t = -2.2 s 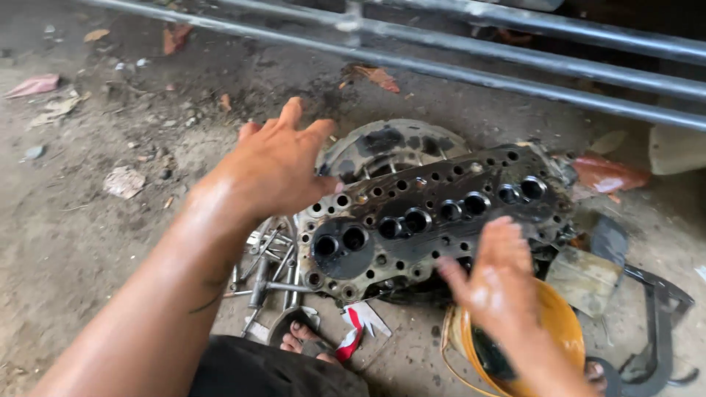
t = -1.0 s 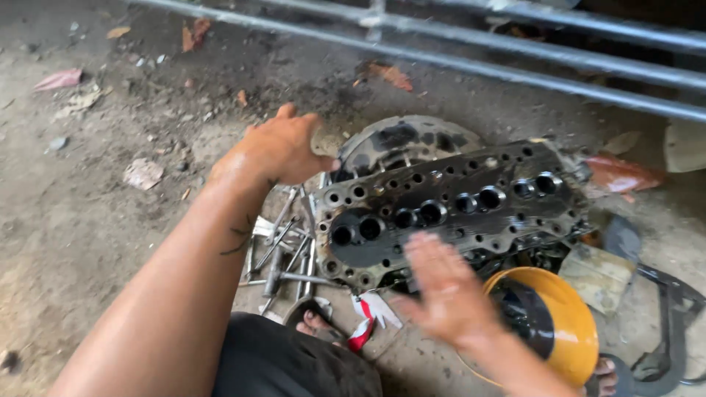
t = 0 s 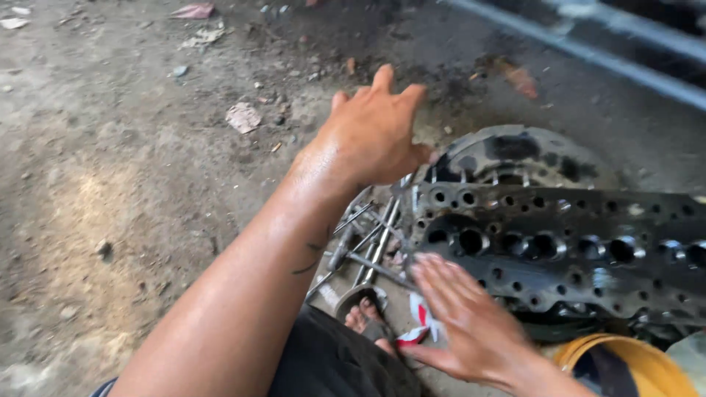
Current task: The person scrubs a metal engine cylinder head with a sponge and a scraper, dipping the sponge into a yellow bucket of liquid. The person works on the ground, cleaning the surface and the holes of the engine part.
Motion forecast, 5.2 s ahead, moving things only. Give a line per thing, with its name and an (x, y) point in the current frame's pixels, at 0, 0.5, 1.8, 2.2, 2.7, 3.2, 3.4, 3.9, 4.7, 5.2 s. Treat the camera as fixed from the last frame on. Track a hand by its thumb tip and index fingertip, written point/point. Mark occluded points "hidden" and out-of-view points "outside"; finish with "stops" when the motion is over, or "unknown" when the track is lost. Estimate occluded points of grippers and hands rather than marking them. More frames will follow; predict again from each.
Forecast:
flat black scraper: hidden (426, 262) (433, 245) hidden hidden hidden hidden hidden hidden hidden
left hand: (442, 159)/(422, 113) (453, 164)/(438, 99) (483, 146)/(460, 80) (482, 150)/(459, 85) (475, 147)/(449, 90) (504, 169)/(481, 108) (492, 155)/(470, 96) (509, 99)/(482, 46) (449, 115)/(423, 63) (422, 132)/(399, 88)
right hand: (412, 352)/(422, 270) (403, 337)/(416, 261) (377, 285)/(424, 223) (389, 247)/(431, 201) (408, 244)/(466, 204) (412, 242)/(462, 207) (510, 214)/(574, 206) (446, 233)/(517, 206) (474, 209)/(519, 210) (398, 219)/(454, 182)

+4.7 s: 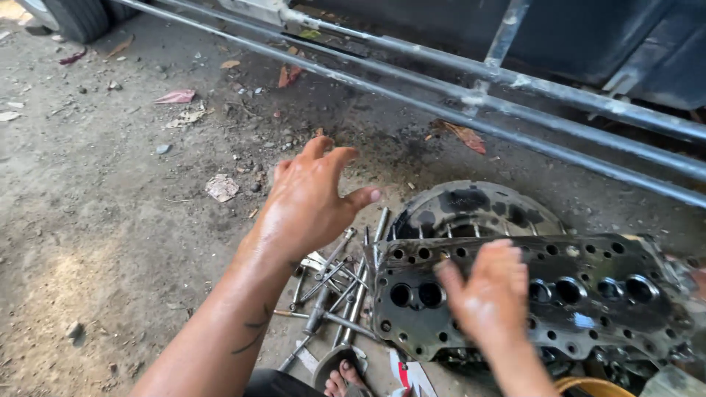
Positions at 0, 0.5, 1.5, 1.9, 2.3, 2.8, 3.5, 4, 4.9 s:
flat black scraper: hidden hidden hidden hidden (438, 286) (426, 286) (411, 285) (460, 299) (570, 332)
left hand: (380, 194)/(358, 153) (366, 206)/(346, 170) (373, 209)/(353, 170) (407, 221)/(392, 174) (404, 222)/(385, 174) (397, 225)/(379, 175) (425, 233)/(415, 175) (459, 225)/(442, 169) (555, 340)/(567, 310)
right hand: (423, 268)/(468, 264) (360, 282)/(409, 242) (568, 252)/(617, 259) (437, 293)/(463, 272) (376, 313)/(440, 274) (409, 308)/(457, 264) (346, 344)/(405, 287) (413, 377)/(475, 316) (570, 341)/(595, 316)

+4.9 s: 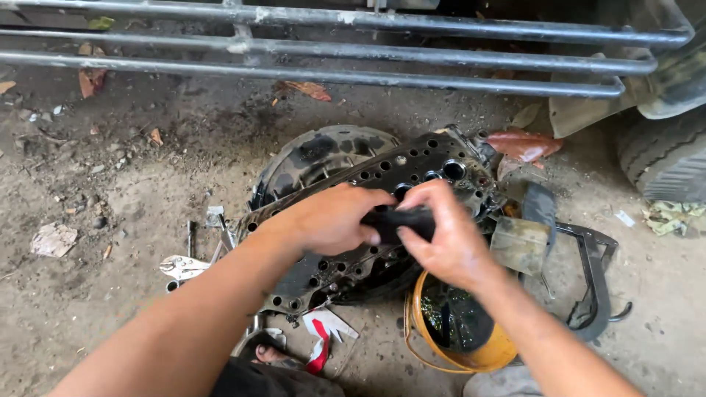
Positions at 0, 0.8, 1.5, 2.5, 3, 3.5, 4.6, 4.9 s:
flat black scraper: (397, 225) (315, 133) (323, 129) (321, 128) (320, 130) (313, 135) (260, 134) (271, 131)
yellow-green sponge: hidden hidden (457, 295) (472, 302) (458, 292) (455, 294) (465, 176) (344, 243)
left hand: (381, 238)/(389, 208) (280, 158)/(290, 157) (288, 154)/(299, 149) (283, 154)/(294, 149) (284, 155)/(296, 149) (278, 160)/(290, 156) (228, 168)/(241, 160) (248, 161)/(249, 154)
right hand: (406, 231)/(411, 203) (460, 289)/(463, 272) (462, 318)/(453, 270) (450, 299)/(450, 284) (450, 292)/(446, 279) (456, 299)/(444, 292) (464, 174)/(474, 185) (349, 241)/(351, 245)

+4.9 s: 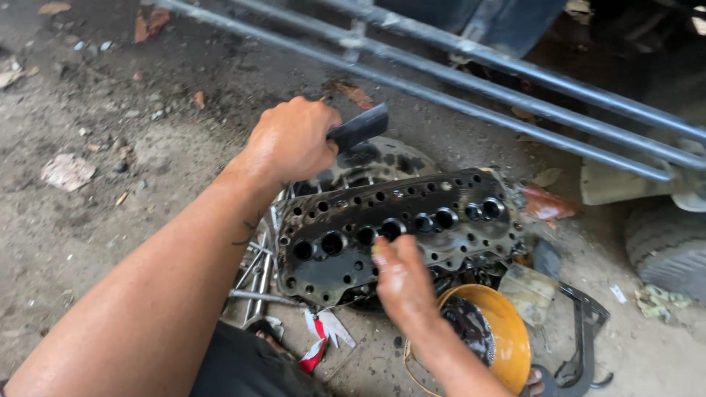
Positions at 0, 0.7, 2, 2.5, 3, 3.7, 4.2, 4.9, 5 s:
flat black scraper: (359, 128) (359, 116) (324, 103) (281, 95) (266, 95) (261, 96) (272, 101) (324, 99) (347, 97)
yellow-green sponge: (377, 250) (434, 236) (331, 267) (304, 260) (283, 270) (303, 187) (285, 294) hidden hidden
left hand: (330, 149)/(328, 143) (332, 140)/(330, 134) (285, 134)/(289, 126) (245, 130)/(255, 127) (234, 128)/(244, 121) (236, 129)/(240, 120) (242, 130)/(243, 125) (294, 124)/(299, 114) (313, 120)/(320, 113)
right hand: (384, 250)/(382, 255) (441, 249)/(436, 247) (321, 267)/(317, 274) (316, 266)/(312, 264) (294, 270)/(280, 264) (295, 206)/(295, 184) (297, 293)/(283, 288) (464, 205)/(454, 205) (491, 246)/(479, 238)

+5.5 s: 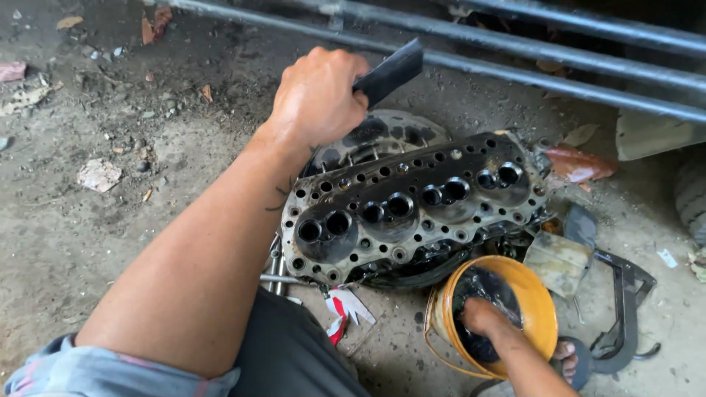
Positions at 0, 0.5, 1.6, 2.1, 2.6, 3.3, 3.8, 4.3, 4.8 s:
flat black scraper: (390, 73) (398, 75) (408, 71) (394, 72) (296, 70) (254, 82) (282, 65) (284, 81) (249, 83)
yellow-green sponge: hidden (494, 306) hidden (549, 233) (531, 161) (525, 147) (485, 144) (403, 153) (471, 156)
left hand: (350, 102)/(366, 90) (355, 100)/(364, 99) (362, 100)/(370, 96) (354, 92)/(365, 82) (273, 105)/(271, 105) (228, 117)/(233, 100) (248, 99)/(258, 86) (260, 115)/(261, 113) (227, 119)/(229, 108)
right hand: (470, 317)/(470, 320) (487, 294)/(478, 282) (520, 299)/(517, 288) (545, 241)/(563, 222) (530, 166)/(538, 164) (518, 152)/(527, 147) (482, 153)/(485, 142) (404, 166)/(403, 157) (462, 168)/(468, 169)

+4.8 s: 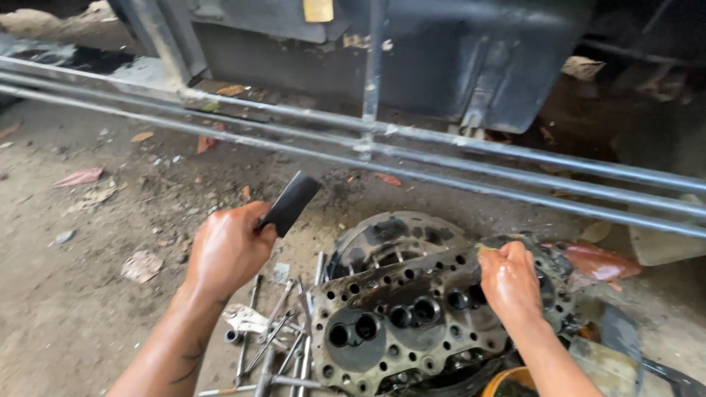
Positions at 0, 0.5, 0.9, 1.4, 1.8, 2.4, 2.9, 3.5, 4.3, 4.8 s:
flat black scraper: (290, 203) (314, 195) (325, 191) (347, 189) (319, 191) (299, 196) (288, 190) (294, 189) (315, 192) (320, 192)
yellow-green sponge: (487, 253) (387, 277) (481, 268) (349, 320) (428, 262) (300, 296) (354, 286) (303, 326) (361, 306) (392, 357)
left hand: (270, 233)/(272, 223) (290, 221)/(287, 221) (301, 215)/(300, 215) (322, 213)/(325, 205) (299, 214)/(300, 213) (275, 222)/(274, 219) (265, 222)/(265, 215) (271, 220)/(274, 213) (292, 221)/(297, 209) (293, 221)/(297, 213)
right hand: (479, 265)/(485, 265) (394, 296)/(386, 294) (475, 282)/(480, 260) (357, 313)/(350, 298) (414, 281)/(428, 270) (313, 303)/(310, 297) (363, 289)/(355, 291) (335, 329)/(311, 332) (371, 332)/(360, 304) (419, 355)/(387, 364)

